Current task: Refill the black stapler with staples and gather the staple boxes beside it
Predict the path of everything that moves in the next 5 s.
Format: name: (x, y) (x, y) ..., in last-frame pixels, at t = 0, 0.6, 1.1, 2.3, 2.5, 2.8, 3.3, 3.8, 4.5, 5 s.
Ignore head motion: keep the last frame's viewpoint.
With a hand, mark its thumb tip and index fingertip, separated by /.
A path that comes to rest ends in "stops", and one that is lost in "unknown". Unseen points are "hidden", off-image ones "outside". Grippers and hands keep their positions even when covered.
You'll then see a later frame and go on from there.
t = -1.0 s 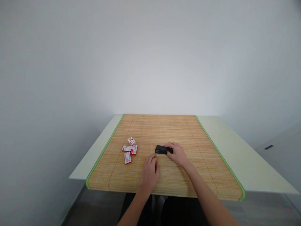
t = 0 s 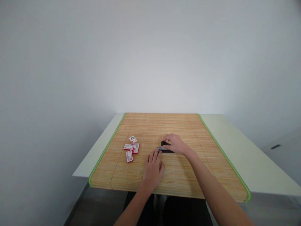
black stapler: (166, 148) (174, 149) stops
red and white staple box: (136, 148) (136, 148) (136, 148) (150, 153) (165, 166) (169, 167) (168, 164) stops
left hand: (161, 163)/(163, 152) (161, 163)/(163, 151) (162, 164)/(163, 152) (148, 159)/(147, 154) (160, 170)/(161, 164) (163, 172)/(164, 164) (163, 168)/(165, 162) (164, 169)/(166, 160) (160, 168)/(160, 161) (159, 168)/(159, 161)
right hand: (164, 147)/(163, 143) (191, 148)/(188, 143) (191, 152)/(190, 145) (194, 158)/(194, 151) (194, 160)/(196, 158) (188, 170)/(188, 164) (176, 169)/(175, 166) (175, 168)/(173, 159) (177, 168)/(175, 161) (170, 164)/(168, 162)

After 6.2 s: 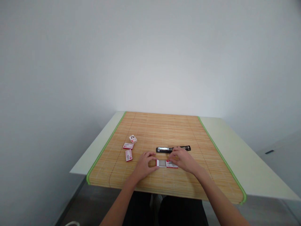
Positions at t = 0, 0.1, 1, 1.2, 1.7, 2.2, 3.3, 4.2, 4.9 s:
silver strip of staples: (169, 158) (170, 159) (174, 163) (174, 163) (171, 163) stops
left hand: (158, 168)/(158, 161) (158, 168)/(158, 161) (158, 167)/(158, 161) (158, 167)/(158, 161) (161, 169)/(160, 162) (164, 170)/(163, 162) (159, 169)/(158, 165) (159, 166)/(159, 163) (160, 167)/(158, 167)
right hand: (171, 160)/(170, 161) (172, 163)/(171, 162) (176, 164)/(176, 162) (176, 165)/(175, 160) (171, 164)/(171, 163) (170, 165)/(170, 165) (171, 166)/(170, 165) stops

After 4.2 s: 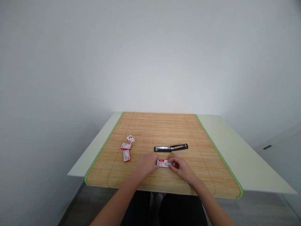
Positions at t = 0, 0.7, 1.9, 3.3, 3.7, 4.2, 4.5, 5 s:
silver strip of staples: (167, 164) (168, 164) (168, 164) (163, 148) (159, 150) stops
left hand: (157, 165)/(157, 162) (158, 165)/(156, 166) (160, 167)/(161, 161) (159, 154)/(157, 145) (159, 155)/(159, 149) stops
right hand: (169, 165)/(169, 164) (169, 165)/(169, 163) (170, 165)/(169, 164) (166, 150)/(165, 148) (161, 151)/(160, 149) (161, 150)/(161, 149) (161, 151)/(161, 149) (166, 151)/(165, 151)

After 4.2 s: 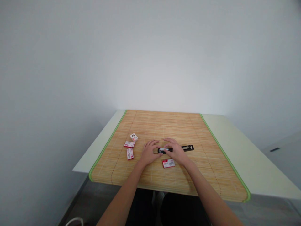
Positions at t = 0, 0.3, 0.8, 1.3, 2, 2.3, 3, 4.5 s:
black stapler: (174, 149) (174, 149) (174, 150) (174, 150) (176, 150) (174, 150) (167, 150) (173, 156)
red and white staple box: (168, 163) (168, 163) (168, 163) (168, 163) (168, 163) (168, 163) (168, 163) (163, 168)
left hand: (162, 154)/(162, 149) (162, 154)/(162, 149) (162, 154)/(161, 149) (162, 154)/(162, 148) (162, 154)/(161, 149) (162, 154)/(161, 149) (162, 155)/(162, 148) (163, 177)/(164, 162)
right hand: (165, 150)/(164, 149) (165, 150)/(164, 149) (170, 151)/(169, 151) (167, 154)/(166, 151) (189, 152)/(187, 145) (183, 148)/(182, 142) (170, 153)/(167, 144) (173, 167)/(176, 160)

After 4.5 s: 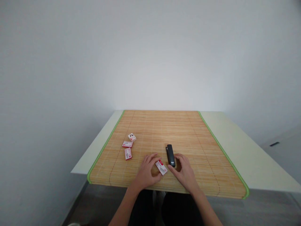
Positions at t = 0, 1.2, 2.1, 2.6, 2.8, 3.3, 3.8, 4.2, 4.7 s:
red and white staple box: (128, 154) (128, 154) (128, 154) (128, 154) (130, 155) (137, 160) (155, 160) (164, 163) (165, 162)
left hand: (161, 176)/(162, 161) (165, 173)/(162, 157) (167, 177)/(164, 154) (127, 159)/(128, 150) (131, 158)/(129, 150) (137, 165)/(132, 161) (155, 168)/(155, 153) (166, 172)/(166, 158) (167, 172)/(167, 157)
right hand: (171, 166)/(174, 159) (171, 169)/(175, 168) stops

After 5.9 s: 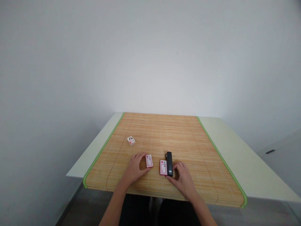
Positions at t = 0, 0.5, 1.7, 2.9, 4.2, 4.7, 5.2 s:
black stapler: (169, 163) (169, 163) (169, 163) (169, 163) (169, 163) (171, 163) (199, 158)
red and white staple box: (149, 161) (163, 167) (163, 166) (163, 166) (164, 165) (166, 167) (194, 162)
small white printed staple box: (131, 141) (131, 141) (131, 141) (162, 154) (163, 154) (164, 155) (190, 151)
left hand: (149, 168)/(148, 154) (163, 177)/(163, 161) (145, 153)/(143, 146) (161, 153)/(163, 150) (158, 153)/(158, 147) (164, 161)/(162, 154) (190, 152)/(196, 151)
right hand: (169, 176)/(174, 173) (169, 175)/(173, 172) (168, 175)/(173, 172) (168, 175)/(173, 172) (169, 175)/(173, 171) (168, 178)/(170, 165) (198, 171)/(197, 160)

